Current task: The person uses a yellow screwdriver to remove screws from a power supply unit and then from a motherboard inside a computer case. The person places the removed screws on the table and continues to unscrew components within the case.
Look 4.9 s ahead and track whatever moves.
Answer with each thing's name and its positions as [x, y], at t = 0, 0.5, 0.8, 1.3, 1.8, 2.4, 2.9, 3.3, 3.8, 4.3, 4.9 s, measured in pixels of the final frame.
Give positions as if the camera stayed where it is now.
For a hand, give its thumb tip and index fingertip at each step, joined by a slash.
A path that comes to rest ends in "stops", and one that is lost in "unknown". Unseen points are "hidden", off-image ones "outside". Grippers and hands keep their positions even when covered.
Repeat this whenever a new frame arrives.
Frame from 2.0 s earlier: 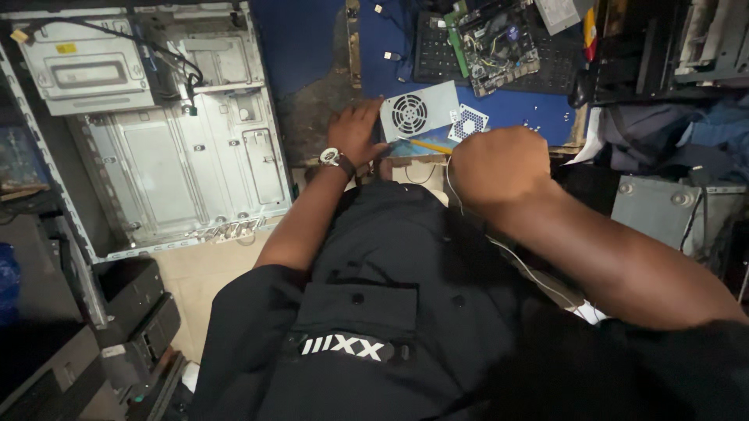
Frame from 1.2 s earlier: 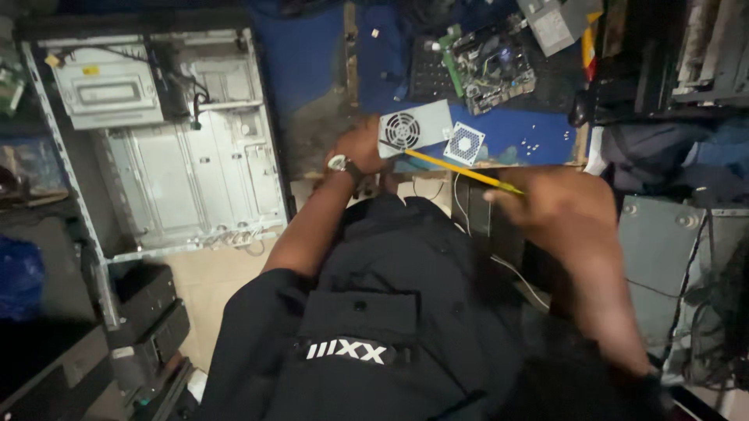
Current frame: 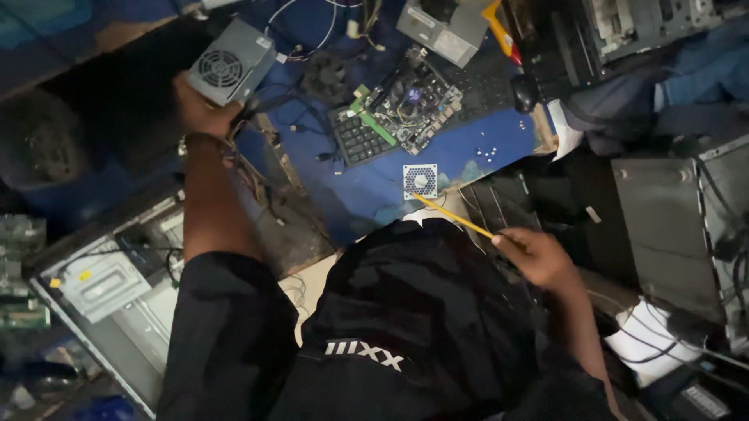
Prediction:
grey power supply with fan grille and cables: [231, 63] [225, 82] [217, 103] stops
long yellow screwdriver: [459, 219] [441, 222] [419, 229] [418, 237] [423, 234] [423, 235] [423, 232] [409, 218] [399, 214] [396, 231] [363, 279]
open metal computer case: [135, 298] [135, 298] [135, 298] [135, 298] [135, 298] [135, 298] [135, 298] [135, 298] [135, 298] [135, 298] [166, 340]
left hand: [242, 101]/[193, 69] [263, 140]/[207, 131] [296, 228]/[265, 214] [175, 182]/[150, 172] [155, 150]/[110, 129] [163, 141]/[138, 133] [133, 107]/[115, 104] [342, 204]/[344, 193] [412, 255]/[406, 251] [392, 279]/[388, 275] [286, 325]/[271, 325]
right hand: [496, 242]/[495, 238] [478, 244]/[477, 241] [460, 241]/[459, 236] [454, 251]/[455, 246] [459, 251]/[459, 245] [459, 249]/[459, 247] [459, 248]/[458, 246] [442, 232]/[442, 224] [441, 225]/[438, 214] [438, 242]/[432, 233] [400, 302]/[398, 295]

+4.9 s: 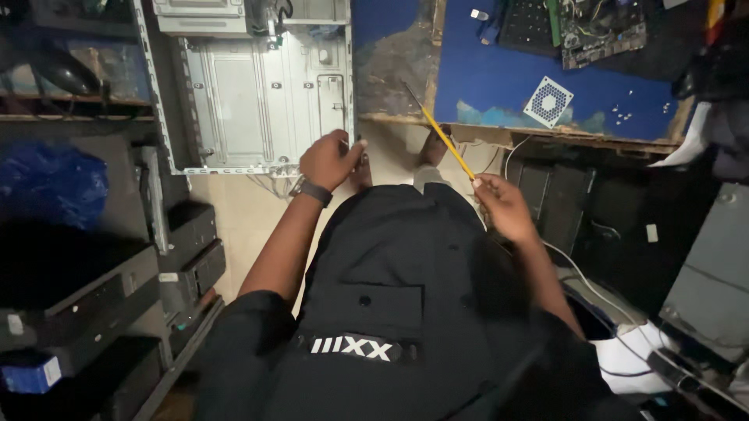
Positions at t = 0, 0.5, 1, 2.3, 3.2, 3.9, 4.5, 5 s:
long yellow screwdriver: [451, 147] [447, 151] [480, 160] [502, 156] [498, 86] [454, 47] [456, 60] [452, 58]
open metal computer case: [255, 80] [259, 51] [298, 13] [337, 30] [357, 27] [366, 35] stops
left hand: [362, 143]/[343, 138] [385, 110]/[372, 112] [429, 43]/[424, 28] [374, 150]/[371, 139] [430, 133]/[427, 124] [182, 25]/[170, 15] outside outside
right hand: [476, 185]/[472, 182] [467, 193]/[461, 192] [494, 203]/[486, 204] [511, 196]/[502, 199] [504, 142]/[498, 136] [450, 112]/[454, 107] [428, 116]/[431, 117] [425, 112]/[427, 114]

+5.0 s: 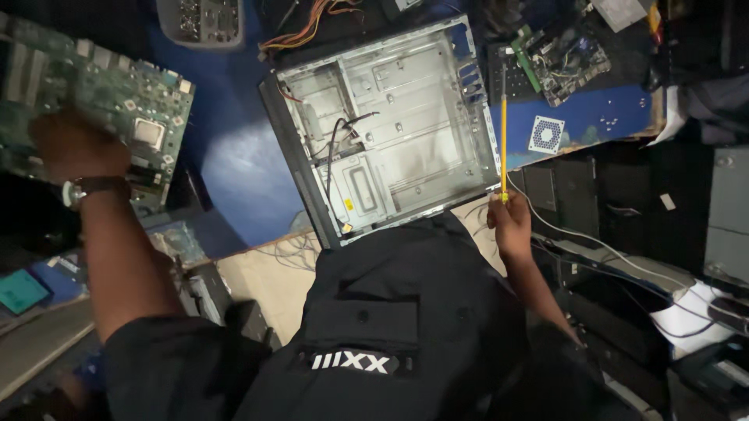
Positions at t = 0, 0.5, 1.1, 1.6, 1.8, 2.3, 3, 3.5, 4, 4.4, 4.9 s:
long yellow screwdriver: [504, 146] [515, 132] [628, 147] [638, 154] [634, 156] [630, 155] [626, 152] [618, 147] [613, 146] [607, 148] [607, 148]
large green motherboard: [94, 115] [162, 112] [490, 134] [468, 136] [463, 136] [457, 144] [464, 136] [467, 138] stops
left hand: [93, 136]/[72, 119] [185, 153]/[144, 130] [488, 153]/[494, 129] [470, 156]/[482, 132] [468, 155]/[479, 132] [463, 166]/[472, 140] [470, 152]/[478, 133] [474, 150]/[484, 134] stops
right hand: [495, 197]/[495, 197] [510, 183]/[511, 179] [607, 194]/[604, 194] [615, 202]/[612, 200] [615, 201]/[611, 201] [613, 201]/[608, 199] [611, 200]/[608, 200] stops

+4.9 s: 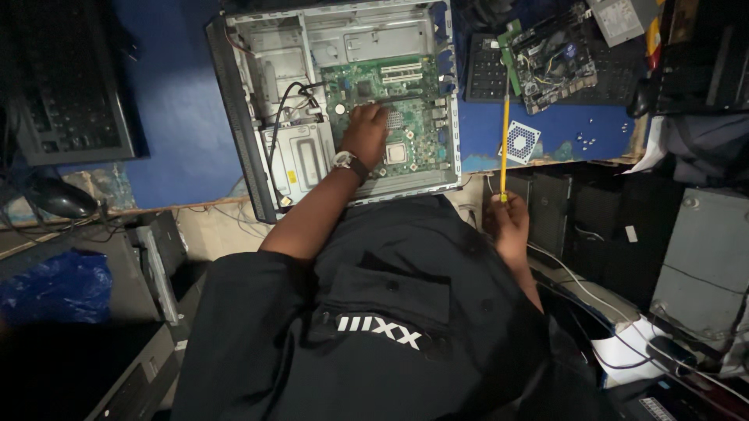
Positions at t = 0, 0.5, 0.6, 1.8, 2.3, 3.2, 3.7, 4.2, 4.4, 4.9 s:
long yellow screwdriver: [504, 146] [505, 148] [503, 147] [493, 147] [493, 146] [496, 144] [496, 132] [447, 123] [459, 111] [481, 126]
large green motherboard: [385, 118] [386, 119] [386, 119] [385, 119] [385, 119] [389, 120] [391, 117] [425, 109] stops
left hand: [385, 133]/[388, 112] [385, 133]/[388, 112] [385, 133]/[388, 112] [384, 133]/[388, 111] [384, 132]/[388, 111] [388, 133]/[391, 112] [407, 134]/[399, 104] [462, 142]/[467, 141] [468, 135]/[474, 134] [475, 158]/[470, 136]
right hand: [496, 198]/[496, 198] [496, 199]/[495, 197] [495, 199]/[494, 197] [488, 197]/[486, 196] [488, 198]/[487, 197] [489, 195]/[488, 194] [485, 194]/[488, 187] [478, 193]/[475, 175] [521, 176]/[520, 164] [616, 130]/[617, 126]

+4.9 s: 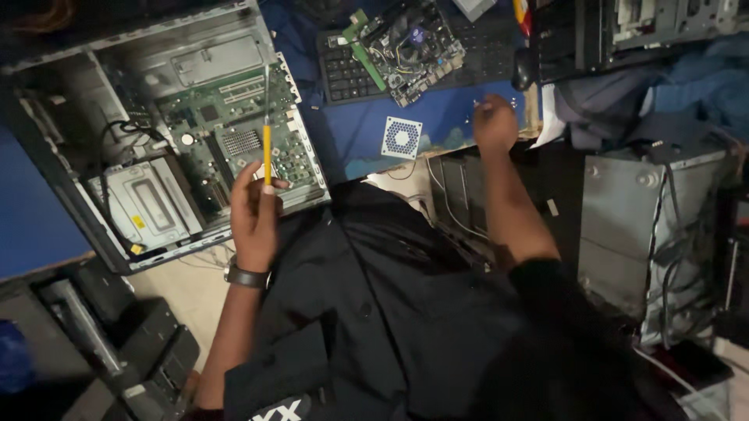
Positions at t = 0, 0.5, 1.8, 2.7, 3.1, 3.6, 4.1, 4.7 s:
long yellow screwdriver: [267, 152] [263, 161] [247, 138] [275, 178] [284, 181] [285, 170] [312, 127] [291, 75]
small silver screw: hidden hidden hidden [89, 157] [113, 162] [133, 133] [173, 79] hidden
left hand: [267, 190]/[258, 165] [266, 195]/[269, 183] [260, 183]/[265, 172] [78, 159]/[89, 152] [102, 163]/[110, 156] [134, 142]/[144, 131] [212, 145]/[215, 135] [215, 186]/[207, 173]
right hand: [482, 105]/[485, 99] [468, 84]/[467, 88] [282, 189]/[276, 168] [332, 211]/[331, 207] [339, 213]/[338, 210] [358, 209]/[357, 190] [383, 170]/[387, 145] [337, 87]/[333, 69]

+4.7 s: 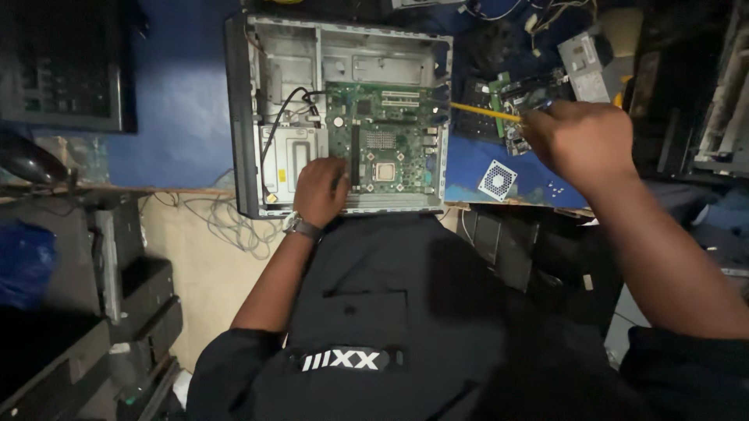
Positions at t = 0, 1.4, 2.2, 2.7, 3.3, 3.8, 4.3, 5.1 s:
long yellow screwdriver: [489, 113] [477, 106] [467, 94] [467, 91] [473, 82] [469, 81] stops
right hand: [525, 134]/[531, 120] [506, 118]/[510, 107] [507, 85]/[494, 72] [498, 92]/[507, 68] [506, 74]/[518, 69] [494, 76]/[511, 67] [502, 68]/[513, 61] [508, 56]/[513, 48]

